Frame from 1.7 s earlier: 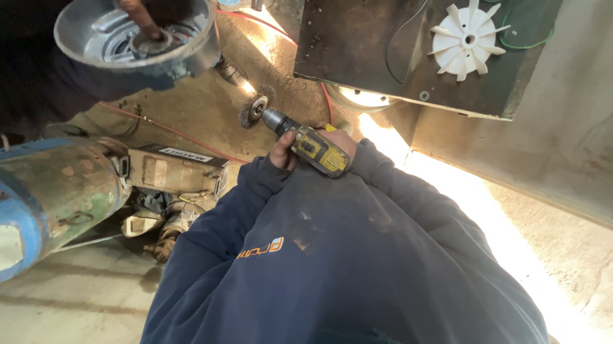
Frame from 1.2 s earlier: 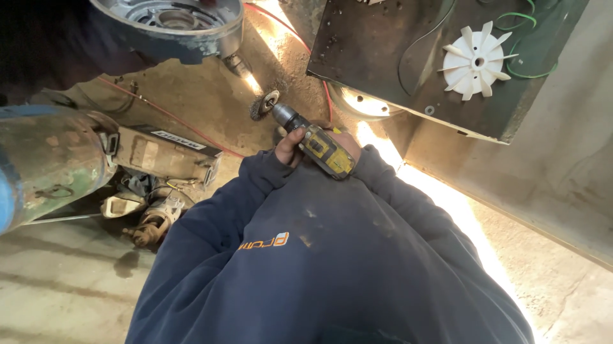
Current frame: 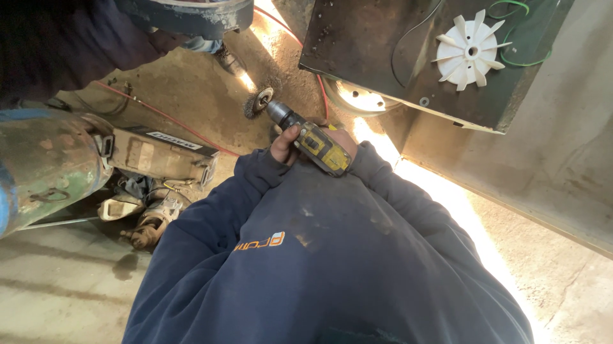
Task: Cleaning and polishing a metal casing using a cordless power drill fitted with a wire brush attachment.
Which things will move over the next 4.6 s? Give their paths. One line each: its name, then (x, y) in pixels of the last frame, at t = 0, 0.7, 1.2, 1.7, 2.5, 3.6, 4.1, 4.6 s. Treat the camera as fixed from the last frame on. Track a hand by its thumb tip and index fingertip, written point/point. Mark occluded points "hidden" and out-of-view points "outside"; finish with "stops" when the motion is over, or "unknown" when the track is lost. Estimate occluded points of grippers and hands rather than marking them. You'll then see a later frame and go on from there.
yellow and black cordless drill with wire brush: (308, 138) (307, 141) (329, 137) (481, 96) (468, 66) (466, 59) (469, 64) (455, 78)
left hand: (296, 127)/(323, 122) (294, 129)/(320, 124) (308, 134)/(324, 129) (245, 159)/(239, 159) (278, 148)/(272, 144) (281, 110)/(278, 102) outside unknown
right hand: (310, 154)/(306, 139) (310, 155)/(304, 142) (330, 154)/(327, 137) (445, 106)/(459, 90) (434, 83)/(451, 63) (435, 73)/(443, 68) (438, 75)/(447, 65) (447, 73)/(458, 58)

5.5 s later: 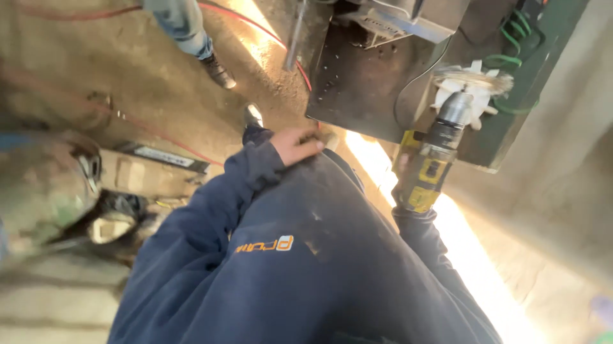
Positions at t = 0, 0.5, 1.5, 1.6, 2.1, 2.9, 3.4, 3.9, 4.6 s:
yellow and black cordless drill with wire brush: (435, 155) (291, 134) (288, 129) (288, 126) (284, 123) (278, 140) (282, 144) (287, 139) (275, 91)
left hand: (320, 144)/(321, 142) (269, 113)/(304, 105) (291, 110)/(313, 110) (290, 108)/(311, 107) (287, 98)/(305, 101) (279, 121)/(295, 121) (284, 126)/(300, 122) (289, 121)/(304, 118) (265, 46)/(284, 65)
right hand: (409, 154)/(431, 140) (300, 137)/(303, 129) (287, 128)/(304, 116) (288, 127)/(307, 111) (285, 126)/(300, 112) (279, 144)/(294, 123) (284, 145)/(299, 129) (290, 137)/(303, 118) (281, 113)/(292, 94)

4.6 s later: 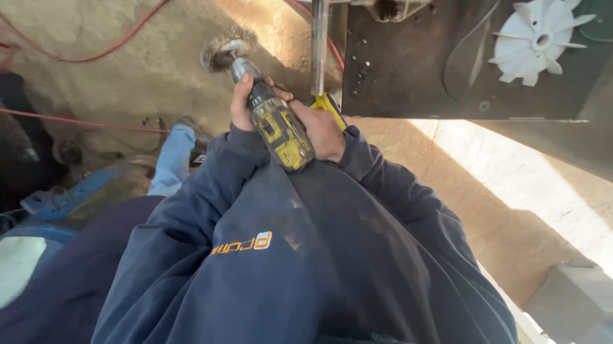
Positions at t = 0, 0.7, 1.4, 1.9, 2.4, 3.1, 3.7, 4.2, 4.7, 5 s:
yellow and black cordless drill with wire brush: (270, 115) (209, 78) (254, 153) (270, 163) (273, 163) (273, 143) (276, 129) (285, 108) (295, 101) (292, 94)
left hand: (243, 75)/(269, 82) (201, 36)/(226, 48) (271, 130)/(284, 126) (281, 142)/(291, 135) (280, 137)/(294, 134) (277, 111)/(292, 113) (278, 95)/(293, 100) (285, 68)/(300, 79) (292, 61)/(305, 66) (292, 57)/(303, 54)
right hand: (283, 135)/(286, 112) (218, 97)/(229, 72) (270, 156)/(280, 133) (291, 154)/(281, 138) (299, 149)/(292, 143) (282, 149)/(281, 137) (275, 142)/(282, 126) (281, 123)/(289, 111) (289, 116)/(298, 104) (291, 113)/(298, 101)

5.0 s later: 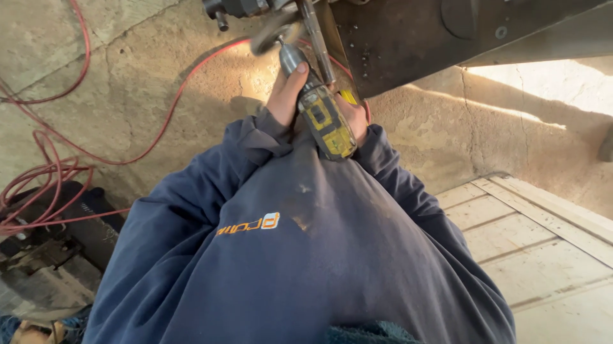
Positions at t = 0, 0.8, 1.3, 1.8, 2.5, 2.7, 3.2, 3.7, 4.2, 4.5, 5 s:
yellow and black cordless drill with wire brush: (314, 99) (326, 115) (329, 135) (329, 146) (329, 147) (328, 140) (320, 121) (313, 105) (314, 92) (310, 91) (320, 92)
left hand: (303, 64)/(311, 61) (328, 109)/(325, 79) (332, 134)/(325, 99) (334, 148)/(330, 119) (335, 147)/(334, 121) (332, 140)/(328, 106) (324, 118)/(321, 81) (316, 101)/(320, 81) (316, 87)/(319, 64) (313, 84)/(315, 57) (325, 84)/(322, 65)
right hand: (319, 118)/(321, 105) (331, 125)/(330, 120) (329, 150)/(334, 139) (331, 159)/(336, 153) (331, 158)/(336, 152) (331, 153)/(337, 147) (322, 135)/(329, 130) (316, 121)/(322, 107) (315, 113)/(325, 102) (310, 113)/(321, 102) (311, 116)/(324, 99)

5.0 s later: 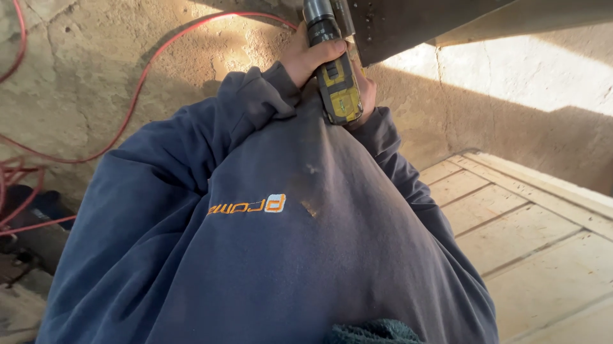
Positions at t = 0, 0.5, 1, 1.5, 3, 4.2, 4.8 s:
yellow and black cordless drill with wire brush: (330, 55) (344, 81) (351, 96) (352, 106) (353, 120) (367, 119) (373, 111)
left hand: (338, 45)/(330, 25) (353, 73)/(352, 56) (365, 91)/(362, 69) (365, 101)/(364, 82) (366, 116)/(361, 94) (381, 110)/(377, 93) (383, 101)/(375, 76)
right hand: (321, 83)/(334, 64) (338, 102)/(349, 92) (346, 115)/(356, 109) (350, 121)/(358, 116) (354, 130)/(361, 124) (365, 129)/(373, 121) (373, 120)/(380, 114)

